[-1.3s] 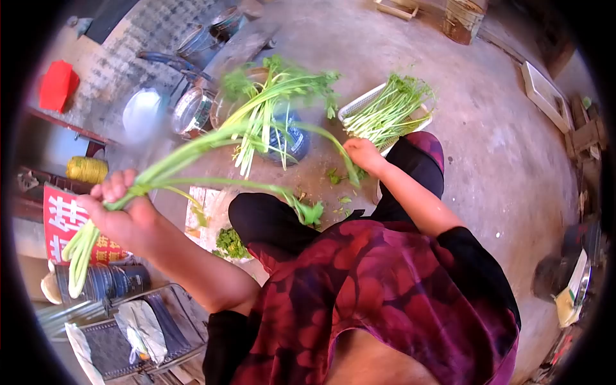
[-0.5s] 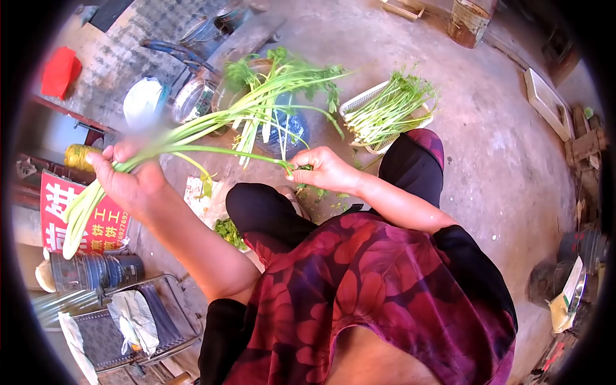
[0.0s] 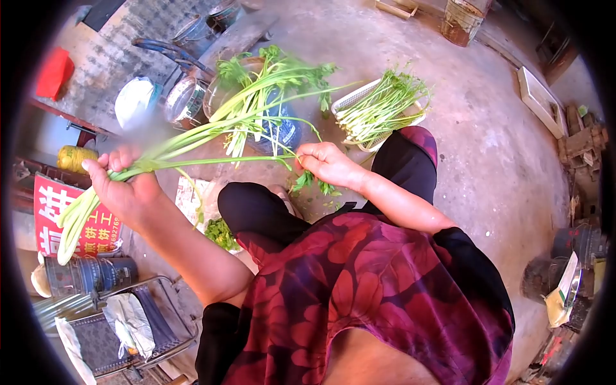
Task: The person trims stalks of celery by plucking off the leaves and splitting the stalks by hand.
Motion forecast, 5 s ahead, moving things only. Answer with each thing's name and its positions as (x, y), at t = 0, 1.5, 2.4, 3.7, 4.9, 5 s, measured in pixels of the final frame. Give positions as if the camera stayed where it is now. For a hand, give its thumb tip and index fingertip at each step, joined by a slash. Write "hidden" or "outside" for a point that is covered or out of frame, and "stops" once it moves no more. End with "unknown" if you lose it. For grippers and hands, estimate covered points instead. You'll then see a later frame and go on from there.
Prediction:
celery bunch with thin stalks: (173, 147) (154, 160) (142, 269) (165, 240) (310, 5) (291, 22)
left hand: (86, 160)/(104, 162) (75, 186)/(91, 184) (99, 295)/(108, 294) (178, 238)/(174, 244) outside outside
right hand: (303, 160)/(299, 168) (312, 181)/(305, 182) (307, 127)/(303, 132) (160, 251)/(151, 228) outside outside

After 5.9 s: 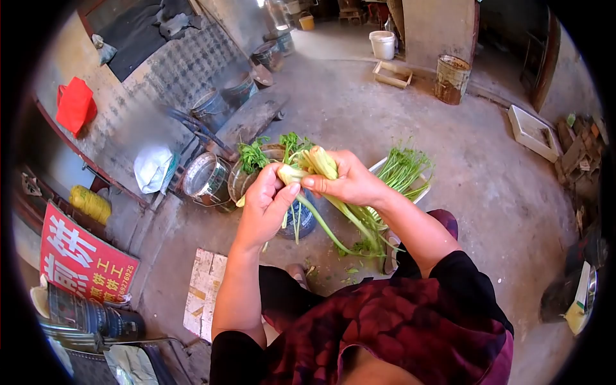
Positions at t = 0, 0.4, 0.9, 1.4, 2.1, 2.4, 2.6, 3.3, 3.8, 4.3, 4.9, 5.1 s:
celery bunch with thin stalks: (339, 204) (367, 191) (341, 203) (343, 218) (333, 234) (327, 232) (323, 232) (310, 234) (315, 239) (318, 243) stops
left hand: (297, 185)/(297, 173) (265, 199)/(267, 192) (295, 174)/(291, 160) (302, 181)/(308, 180) (285, 184)/(293, 192) (263, 179)/(270, 194) (278, 178)/(275, 180) (296, 196)/(290, 188) (309, 213)/(301, 200) (314, 221)/(311, 213) (306, 200)/(297, 196) (311, 202)/(303, 197)
right hand: (305, 184)/(303, 178) (344, 179)/(338, 175) (319, 169)/(311, 169) (312, 195)/(303, 199) (311, 204)/(304, 200) (328, 192)/(320, 191) (315, 196)/(306, 195) (303, 203)/(306, 194) (319, 216)/(320, 207) (326, 224)/(337, 228) (312, 208)/(312, 209) (316, 212)/(318, 207)

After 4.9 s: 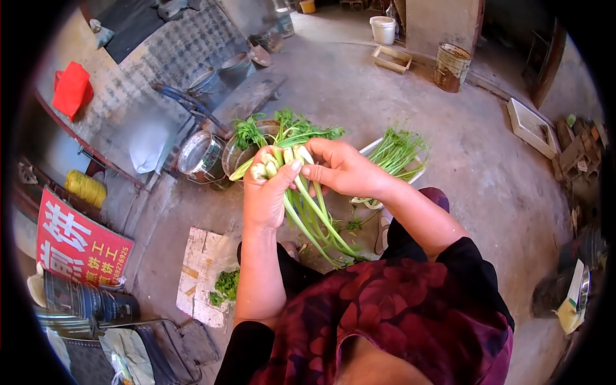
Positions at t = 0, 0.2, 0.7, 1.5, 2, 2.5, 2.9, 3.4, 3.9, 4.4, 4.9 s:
celery bunch with thin stalks: (308, 204) (308, 206) (302, 204) (311, 208) (297, 197) (295, 176) (299, 180) (298, 173) (338, 125) (380, 154) (367, 161)
left hand: (296, 160)/(287, 156) (301, 163)/(294, 158) (286, 169)/(284, 164) (303, 175)/(296, 164) (260, 157)/(257, 152) (289, 141)/(286, 138) (286, 143)/(286, 137) (271, 144)/(272, 144) (315, 129)/(312, 120) (336, 210)/(337, 207) (340, 219)/(340, 212)
right hand: (302, 169)/(302, 170) (306, 174)/(309, 170) (329, 125)/(326, 118) (316, 183)/(317, 178) (336, 164)/(343, 170) (294, 159)/(298, 148) (285, 157)/(295, 119) (296, 186)/(286, 138) (337, 132)/(331, 122) (372, 158)/(370, 158) (354, 174)/(353, 170)

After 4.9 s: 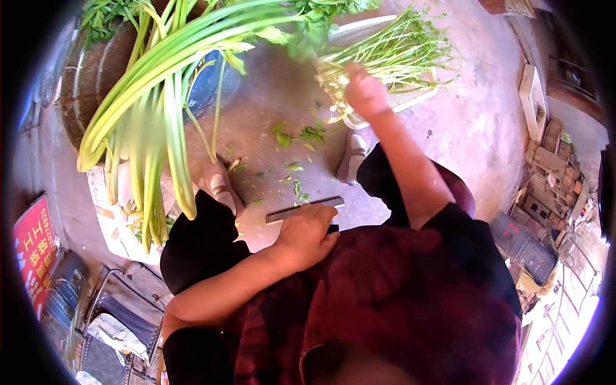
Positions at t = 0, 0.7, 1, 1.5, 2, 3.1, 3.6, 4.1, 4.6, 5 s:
single leafy celery stalk: (312, 134) (306, 139) (303, 166) (329, 306) outside outside outside outside outside outside
left hand: (333, 235)/(333, 213) (309, 223)/(307, 213) (297, 208)/(292, 200) (334, 301)/(334, 294) outside outside outside unknown
right hand: (350, 86)/(350, 75) (308, 132)/(309, 135) (297, 169)/(306, 170) (343, 321)/(357, 320) outside/(349, 384) outside outside outside outside outside

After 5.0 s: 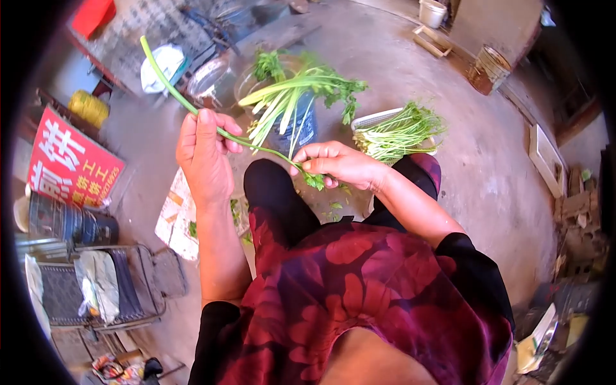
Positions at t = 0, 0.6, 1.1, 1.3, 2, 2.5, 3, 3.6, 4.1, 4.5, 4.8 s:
single leafy celery stalk: (219, 131) (143, 204) (132, 264) (148, 246) (346, 67) (397, 119) hidden hidden hidden hidden hidden
thick leafy celery bunch: (289, 86) (289, 86) (289, 86) (289, 86) (289, 86) (289, 86) (289, 86) (284, 49) (358, 44) (315, 96) (306, 100)
left hand: (201, 111)/(217, 120) (132, 203)/(144, 199) (126, 262)/(135, 261) (148, 243)/(158, 246) (305, 153)/(297, 146) (331, 153)/(326, 152) (341, 150)/(335, 150) (330, 142)/(323, 143) (316, 138)/(314, 143) (319, 59)/(327, 63) (299, 52)/(299, 47)
right hand: (304, 168)/(297, 176) (224, 180)/(221, 185) (176, 199)/(183, 192) (175, 195)/(176, 196) (344, 74)/(337, 70) (399, 117)/(399, 114) (309, 65)/(307, 60) (267, 50)/(265, 43) (340, 12)/(330, 16) (329, 93)/(314, 101) (328, 111)/(318, 105)

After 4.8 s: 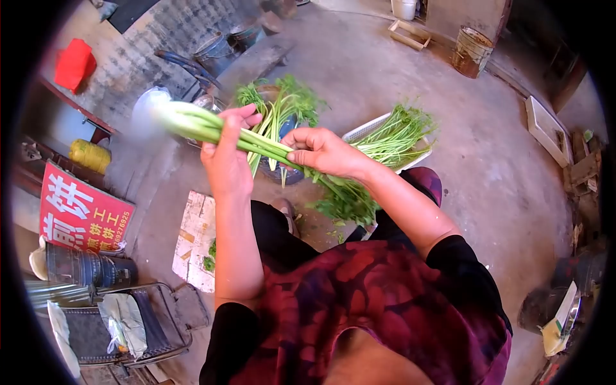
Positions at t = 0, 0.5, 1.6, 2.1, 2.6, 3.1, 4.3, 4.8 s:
thick leafy celery bunch: (269, 148) (258, 173) (228, 198) (225, 202) (220, 200) (228, 192) (202, 185) (191, 191)
left hand: (239, 116)/(242, 107) (209, 157)/(248, 152) (224, 197)/(234, 183) (231, 210)/(241, 198) (220, 206)/(234, 195) (255, 187)/(257, 178) (199, 162)/(203, 156) (135, 177)/(140, 168)
right hand: (288, 158)/(279, 154) (304, 182)/(296, 151) (308, 192)/(289, 192) (306, 222)/(288, 232) (290, 239)/(275, 247) (308, 193)/(303, 202) (311, 179)/(305, 182) (361, 143)/(351, 144)

